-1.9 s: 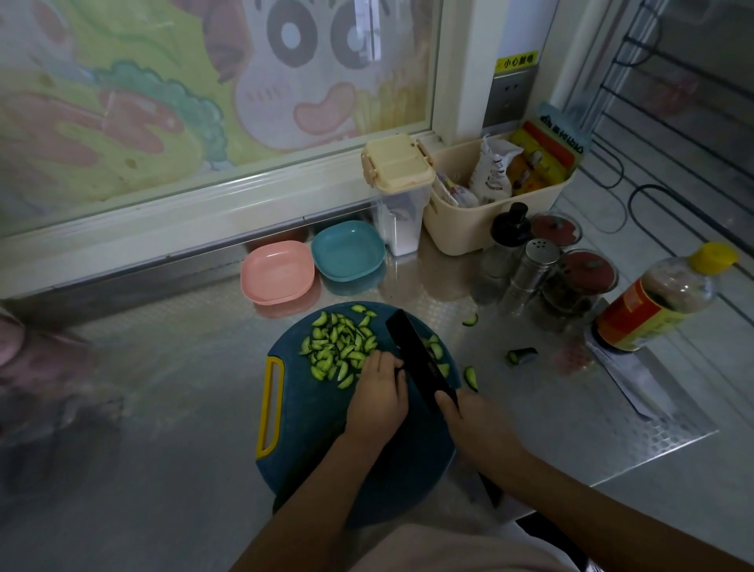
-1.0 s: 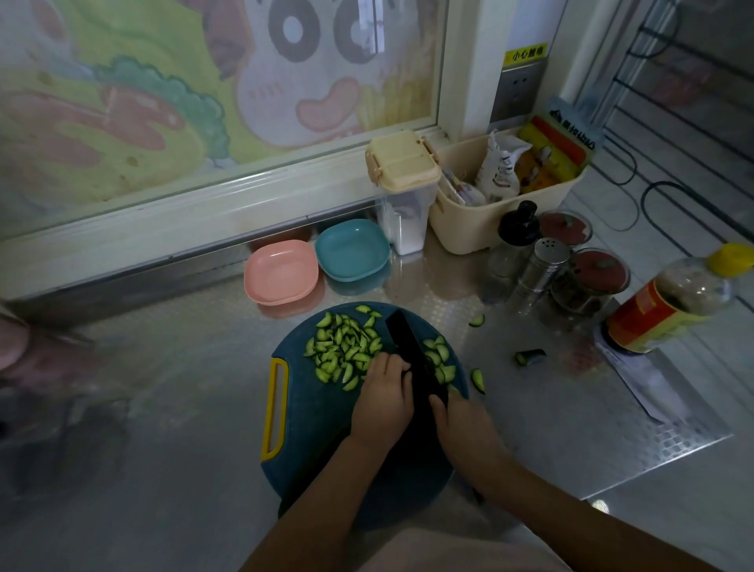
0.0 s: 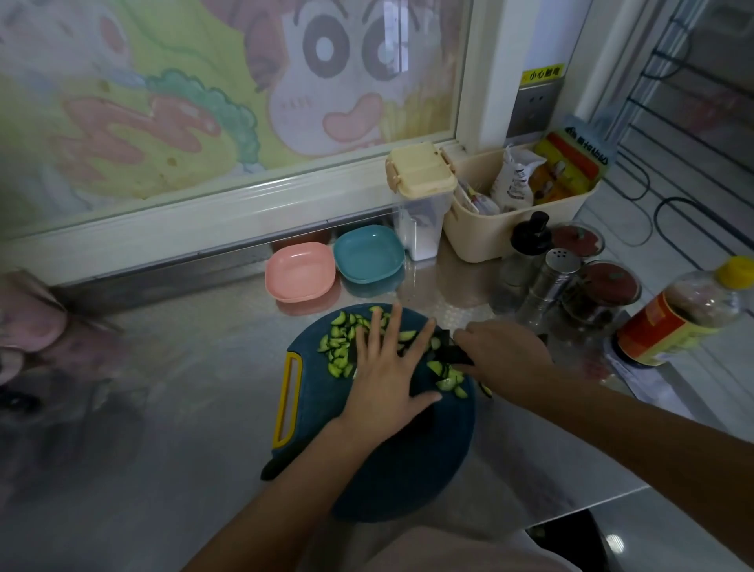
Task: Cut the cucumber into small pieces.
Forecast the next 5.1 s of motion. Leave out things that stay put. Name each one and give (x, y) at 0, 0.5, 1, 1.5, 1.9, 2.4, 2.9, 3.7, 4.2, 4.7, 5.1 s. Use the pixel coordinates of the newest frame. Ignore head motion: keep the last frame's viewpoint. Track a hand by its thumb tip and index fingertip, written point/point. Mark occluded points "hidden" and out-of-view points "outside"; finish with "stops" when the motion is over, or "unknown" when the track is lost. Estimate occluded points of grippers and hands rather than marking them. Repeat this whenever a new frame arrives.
black kitchen knife: (445, 350) (433, 354) (457, 325) (458, 332) (439, 339) (450, 333) (441, 333) (484, 298) (480, 303) (466, 302) (463, 314)
pile of cucumber slices: (346, 341) (346, 341) (346, 341) (346, 341) (346, 341) (346, 341) (346, 341) (346, 341) (346, 341) (356, 326) (354, 332)
left hand: (439, 390)/(430, 317) (408, 388)/(396, 326) (382, 353)/(366, 324) (418, 346)/(396, 335) (407, 364)/(396, 323) (387, 356)/(388, 318) (377, 369)/(386, 335) (459, 386)/(446, 353) (457, 381)/(455, 365) (406, 345)/(397, 341) (400, 365)/(399, 351)
right hand: (444, 353)/(454, 337) (434, 347)/(440, 340) (487, 332)/(501, 328) (490, 339)/(503, 332) (466, 337)/(477, 327) (483, 334)/(493, 325) (470, 334)/(481, 323) (518, 322)/(530, 319) (512, 329)/(531, 331) (499, 328)/(517, 332) (494, 345)/(515, 351)

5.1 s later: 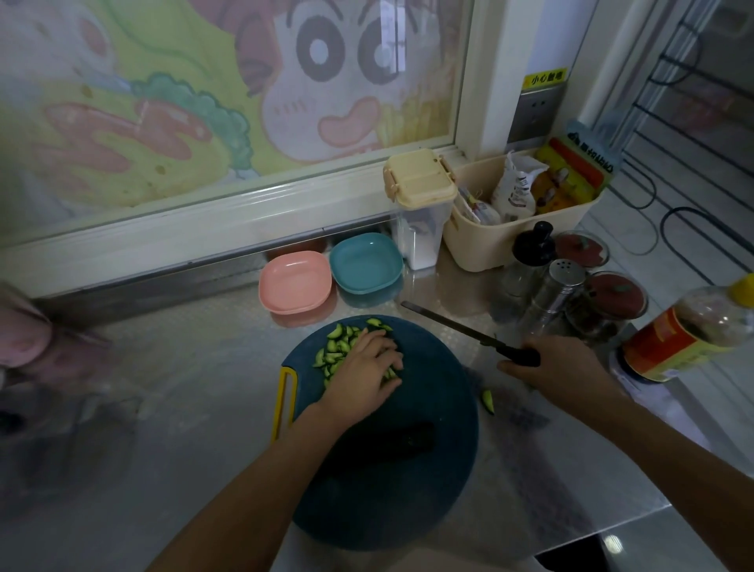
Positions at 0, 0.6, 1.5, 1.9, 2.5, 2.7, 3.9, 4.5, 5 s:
black kitchen knife: (464, 329) (457, 346) (455, 361) (451, 368) (454, 368) (453, 369) (448, 362) (448, 365) (437, 365)
long dark green cucumber: (359, 448) (359, 448) (370, 436) (362, 435) (363, 439) (364, 439) (360, 436) (361, 437) (360, 431)
left hand: (399, 382)/(398, 367) (402, 422)/(392, 393) (437, 393)/(443, 362) (427, 401)/(434, 367) stops
right hand: (497, 363)/(519, 368) (480, 373)/(499, 396) (472, 390)/(476, 401) (464, 402)/(471, 413) (471, 395)/(473, 412) (471, 395)/(474, 412) (466, 390)/(468, 406) (467, 393)/(468, 412) (454, 395)/(462, 406)

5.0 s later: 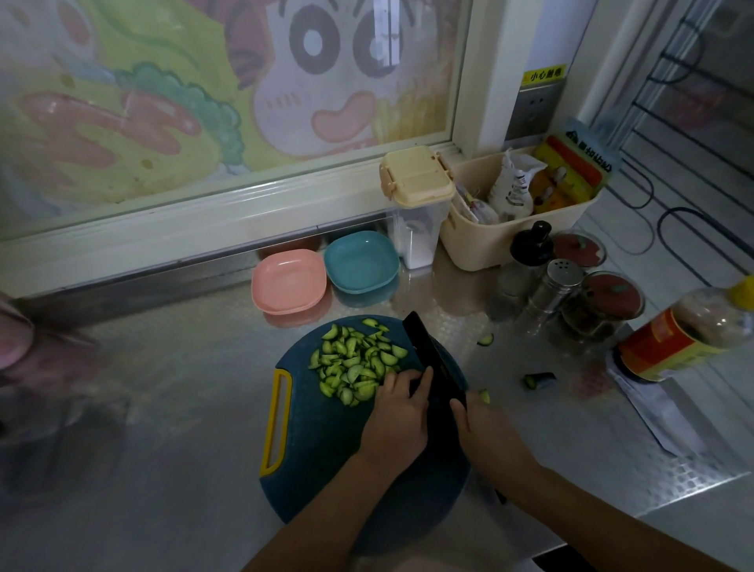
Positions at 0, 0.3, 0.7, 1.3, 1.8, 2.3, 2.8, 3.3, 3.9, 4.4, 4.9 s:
right hand: (452, 397)/(460, 407) (459, 397)/(465, 407) (464, 397)/(466, 418) (458, 400)/(465, 418) (450, 402)/(454, 409) (457, 398)/(461, 420) (456, 402)/(463, 423) (450, 404)/(453, 420) (451, 399)/(455, 409) (452, 397)/(455, 412) (448, 386)/(459, 433)

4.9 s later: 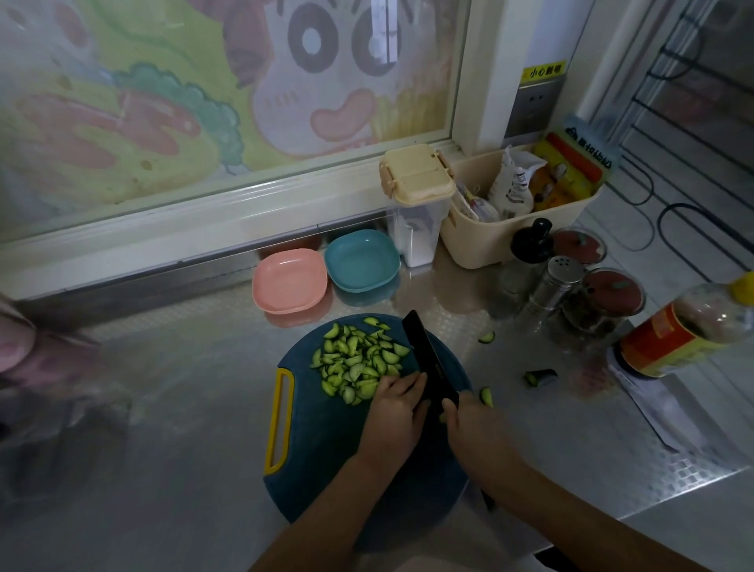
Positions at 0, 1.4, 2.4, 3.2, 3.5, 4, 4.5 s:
black kitchen knife: (430, 363) (434, 371) (470, 348) (460, 327) (461, 346) (452, 363) (457, 370)
long dark green cucumber: (357, 440) hidden (369, 449) (369, 449) (369, 449) (349, 477) (394, 462)
left hand: (425, 409)/(425, 379) (434, 419)/(439, 341) (411, 391)/(407, 364) (420, 399)/(413, 370) (393, 395)/(392, 380) (416, 449)/(407, 414) (435, 406)/(437, 375)
right hand: (451, 384)/(461, 431) (437, 378)/(447, 356) (487, 368)/(509, 369) (484, 354)/(512, 364) (486, 376)/(515, 391) (467, 393)/(484, 418) (478, 402)/(481, 399)

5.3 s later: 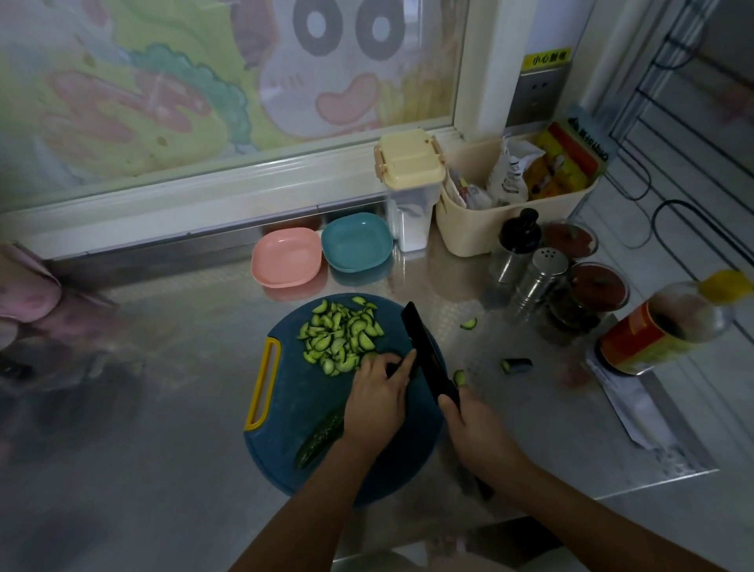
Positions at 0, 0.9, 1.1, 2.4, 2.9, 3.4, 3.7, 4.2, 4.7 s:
black kitchen knife: (431, 357) (420, 355) (419, 354) (418, 352) (423, 349) (424, 354) (421, 353) (416, 353) (424, 353)
right hand: (441, 387)/(440, 389) (429, 389)/(434, 407) stops

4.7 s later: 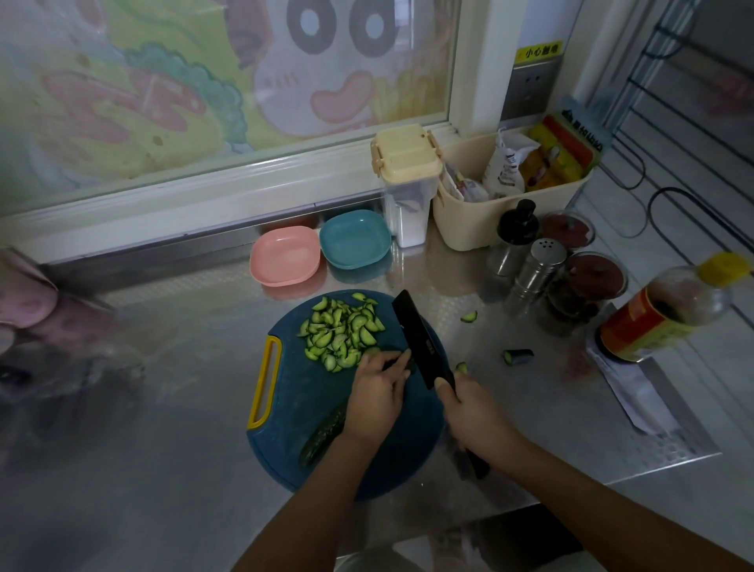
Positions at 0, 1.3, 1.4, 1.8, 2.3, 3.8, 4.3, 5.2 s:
right hand: (436, 375)/(439, 396) (436, 374)/(442, 398) (437, 373)/(444, 397) (433, 377)/(441, 400) (427, 382)/(433, 398) (431, 383)/(437, 406) (423, 380)/(430, 397) (431, 390)/(433, 409)

